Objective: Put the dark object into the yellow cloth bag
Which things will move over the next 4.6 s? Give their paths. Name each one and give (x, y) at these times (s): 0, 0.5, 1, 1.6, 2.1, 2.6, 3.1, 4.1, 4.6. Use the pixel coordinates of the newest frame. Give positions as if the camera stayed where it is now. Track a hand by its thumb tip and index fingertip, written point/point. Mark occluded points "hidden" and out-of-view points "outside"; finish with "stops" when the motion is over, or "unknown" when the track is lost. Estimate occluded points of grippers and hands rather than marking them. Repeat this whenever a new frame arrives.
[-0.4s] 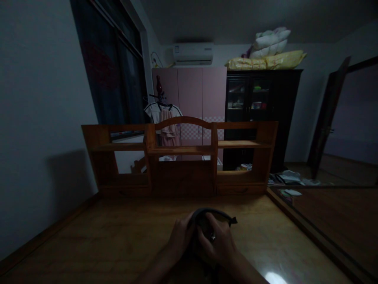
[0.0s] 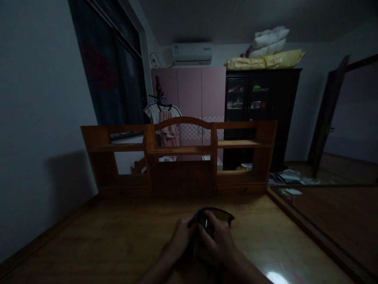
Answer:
yellow and gray cloth bag: (203, 239) (201, 236) (209, 249) (208, 245) (208, 247) (208, 247) (208, 243) stops
small dark shiny object: (206, 225) (214, 217) (210, 218) (205, 220) (208, 221) (209, 221) (207, 222) (205, 222) (209, 220)
left hand: (201, 221)/(204, 221) (202, 220)/(207, 218) (202, 219)/(208, 225) (197, 222)/(201, 211) (198, 218)/(201, 212) (198, 219)/(202, 209) (199, 223)/(201, 210) (195, 223)/(200, 210) (198, 227)/(202, 214)
right hand: (202, 228)/(201, 214) (209, 212)/(206, 213) unknown

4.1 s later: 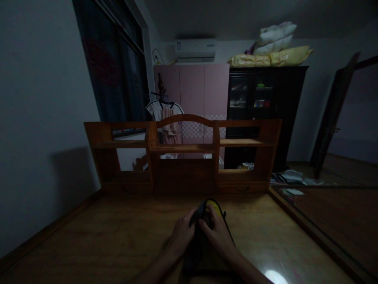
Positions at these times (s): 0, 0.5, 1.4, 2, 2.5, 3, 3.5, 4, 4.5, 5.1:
yellow and gray cloth bag: (206, 240) (207, 240) (207, 241) (203, 232) (203, 229) (202, 231) (205, 233) (205, 231) (205, 232) (204, 239)
left hand: (195, 221)/(201, 208) (199, 224)/(203, 211) (199, 217)/(200, 212) (196, 220)/(197, 205) (199, 213)/(201, 210) (196, 217)/(199, 216) (196, 221)/(201, 215) (199, 219)/(200, 209) (200, 216)/(200, 218) (200, 217)/(198, 226)
right hand: (203, 219)/(203, 206) (208, 216)/(203, 209) (207, 216)/(203, 213) (206, 215)/(203, 213) (209, 213)/(209, 206) (203, 217)/(204, 209) (204, 219)/(202, 212) (206, 218)/(204, 206) stops

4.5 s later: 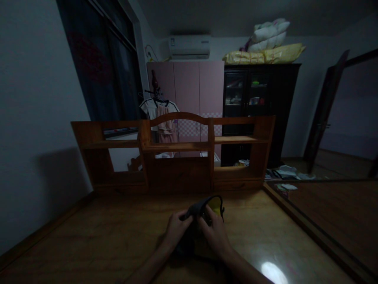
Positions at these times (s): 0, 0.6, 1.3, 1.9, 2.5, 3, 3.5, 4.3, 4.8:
left hand: (195, 215)/(195, 217) (195, 216)/(194, 224) (193, 218)/(196, 220) (195, 218)/(196, 219) (193, 215)/(196, 214) (192, 216)/(196, 221) (195, 213)/(198, 214) (196, 215)/(198, 220) (195, 218)/(197, 218)

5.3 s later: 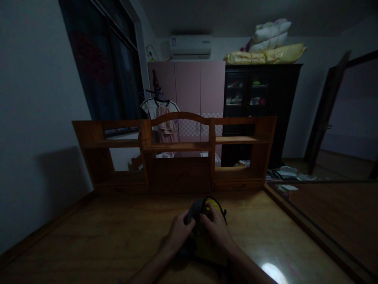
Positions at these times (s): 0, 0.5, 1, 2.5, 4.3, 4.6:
left hand: (195, 219)/(197, 214) (197, 221)/(199, 208) (196, 216)/(199, 210) (197, 217)/(197, 223) (198, 219)/(199, 208) (198, 214)/(200, 215)

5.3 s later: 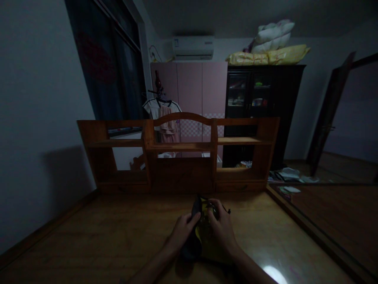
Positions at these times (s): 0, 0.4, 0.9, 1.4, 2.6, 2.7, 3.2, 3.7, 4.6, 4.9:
yellow and gray cloth bag: (205, 234) (205, 234) (205, 235) (205, 234) (206, 233) (205, 233) (201, 232) (202, 232) (203, 242) (208, 243)
small dark shiny object: (211, 212) (208, 212) (209, 214) (209, 214) (208, 218) (207, 218) (205, 226) (204, 226) (209, 217) (208, 218)
left hand: (201, 213)/(203, 220) (201, 214)/(202, 221) (200, 216)/(202, 218) (201, 216)/(202, 213) (198, 217)/(202, 216) (197, 216)/(201, 217) (194, 220)/(198, 219) (192, 220)/(196, 219) (201, 215)/(202, 223) (201, 215)/(206, 221)
right hand: (211, 209)/(208, 202) (208, 214)/(204, 203) (208, 212)/(203, 204) (207, 214)/(202, 208) (205, 216)/(202, 208) (205, 216)/(202, 208) (202, 224)/(199, 219) (198, 226)/(195, 217) (206, 214)/(202, 210) (206, 213)/(204, 206)

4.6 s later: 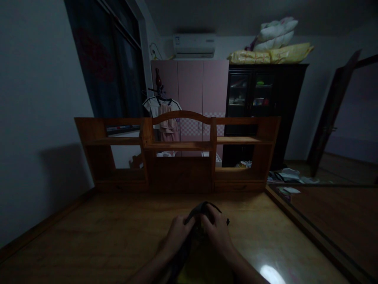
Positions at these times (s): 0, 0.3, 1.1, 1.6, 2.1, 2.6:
small dark shiny object: (206, 218) (205, 218) (199, 217) (199, 222) (201, 220) (206, 215)
left hand: (198, 215)/(199, 223) (198, 215)/(203, 222) (197, 220)/(199, 215) (194, 223)/(198, 225) (188, 206)/(197, 220) (195, 211)/(200, 218)
right hand: (203, 214)/(200, 211) (203, 214)/(201, 206) (197, 218)/(198, 206) (193, 227)/(194, 208) (206, 212)/(201, 209) (207, 215)/(202, 205)

